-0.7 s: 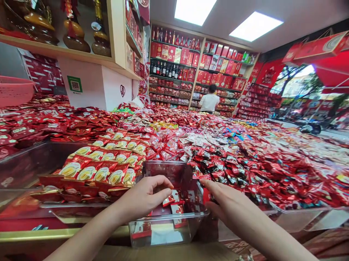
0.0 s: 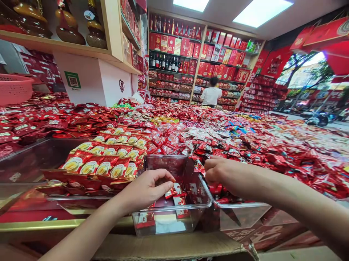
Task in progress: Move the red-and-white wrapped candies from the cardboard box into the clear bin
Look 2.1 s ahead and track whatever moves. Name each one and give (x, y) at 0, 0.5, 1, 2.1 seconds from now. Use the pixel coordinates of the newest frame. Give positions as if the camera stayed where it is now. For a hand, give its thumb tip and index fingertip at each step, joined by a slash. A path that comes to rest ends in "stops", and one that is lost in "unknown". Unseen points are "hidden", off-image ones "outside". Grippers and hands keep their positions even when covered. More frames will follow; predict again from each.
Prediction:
right hand: (215, 181)/(217, 194) (222, 186)/(214, 192) (239, 177)/(234, 174) (222, 171)/(223, 171)

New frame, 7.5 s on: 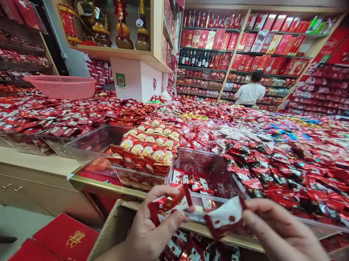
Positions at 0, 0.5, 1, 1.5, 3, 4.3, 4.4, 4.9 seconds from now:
small bunch of red-and-white wrapped candies: (170, 205) (165, 197) (166, 197) (172, 186) hidden (163, 201) (164, 201) (163, 204)
red-and-white wrapped candy: hidden hidden hidden hidden hidden (188, 160) (184, 158) (176, 169)
left hand: (183, 215)/(177, 197) (175, 200)/(170, 189) (171, 205)/(172, 189) (175, 185)/(171, 169) (177, 208)/(186, 190) (173, 198)/(174, 175) (169, 191)/(165, 165) (171, 186)/(172, 179)

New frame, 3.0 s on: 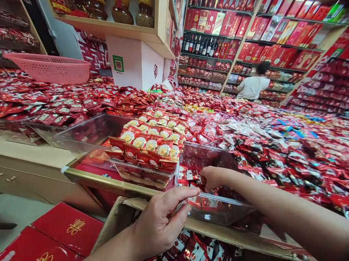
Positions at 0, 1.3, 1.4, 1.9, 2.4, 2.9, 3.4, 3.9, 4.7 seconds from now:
small bunch of red-and-white wrapped candies: hidden (172, 206) (174, 206) (172, 210) (172, 203) (166, 195) hidden hidden hidden
red-and-white wrapped candy: hidden (197, 156) (195, 154) (188, 169) (185, 177) (182, 169) (160, 208) (172, 226) (217, 181)
left hand: (186, 212)/(199, 192) (184, 201)/(184, 175) (179, 194)/(173, 163) (183, 189)/(181, 179) (182, 200)/(189, 194) (176, 192)/(182, 188) (149, 171)/(170, 171) (145, 177)/(180, 171) (182, 195)/(192, 184)
right hand: (209, 193)/(205, 186) (207, 157)/(200, 155) (205, 156)/(197, 153) (200, 193)/(188, 198) (214, 195)/(206, 197) (194, 160)/(189, 158) unknown

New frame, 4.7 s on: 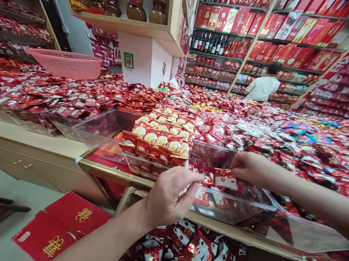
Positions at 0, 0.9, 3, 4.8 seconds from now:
left hand: (194, 188)/(206, 178) (193, 194)/(208, 192) (181, 227)/(181, 228) (189, 258)/(184, 253)
right hand: (233, 171)/(233, 173) (212, 190)/(211, 189) unknown

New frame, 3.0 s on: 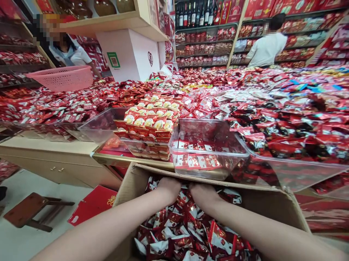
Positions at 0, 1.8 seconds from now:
left hand: (180, 189)/(181, 191) (183, 206)/(180, 203)

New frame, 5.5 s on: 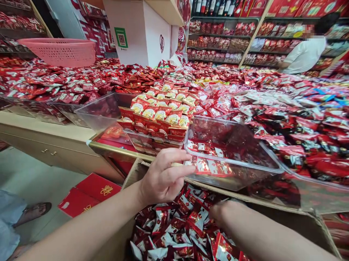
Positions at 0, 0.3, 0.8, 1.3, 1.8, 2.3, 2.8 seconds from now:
red-and-white wrapped candy: hidden hidden hidden hidden (219, 238) (220, 224) hidden
left hand: (180, 174)/(194, 170) (190, 195)/(206, 194) (186, 197)/(192, 203) (178, 202)/(173, 201) (195, 199)/(193, 205) (216, 241)/(227, 237) (151, 208)/(157, 210)
right hand: (218, 227)/(219, 237) (200, 231)/(192, 206) (210, 246)/(206, 235) (205, 247)/(199, 223) (210, 228)/(216, 233) (220, 196)/(210, 203) (235, 226)/(226, 222)

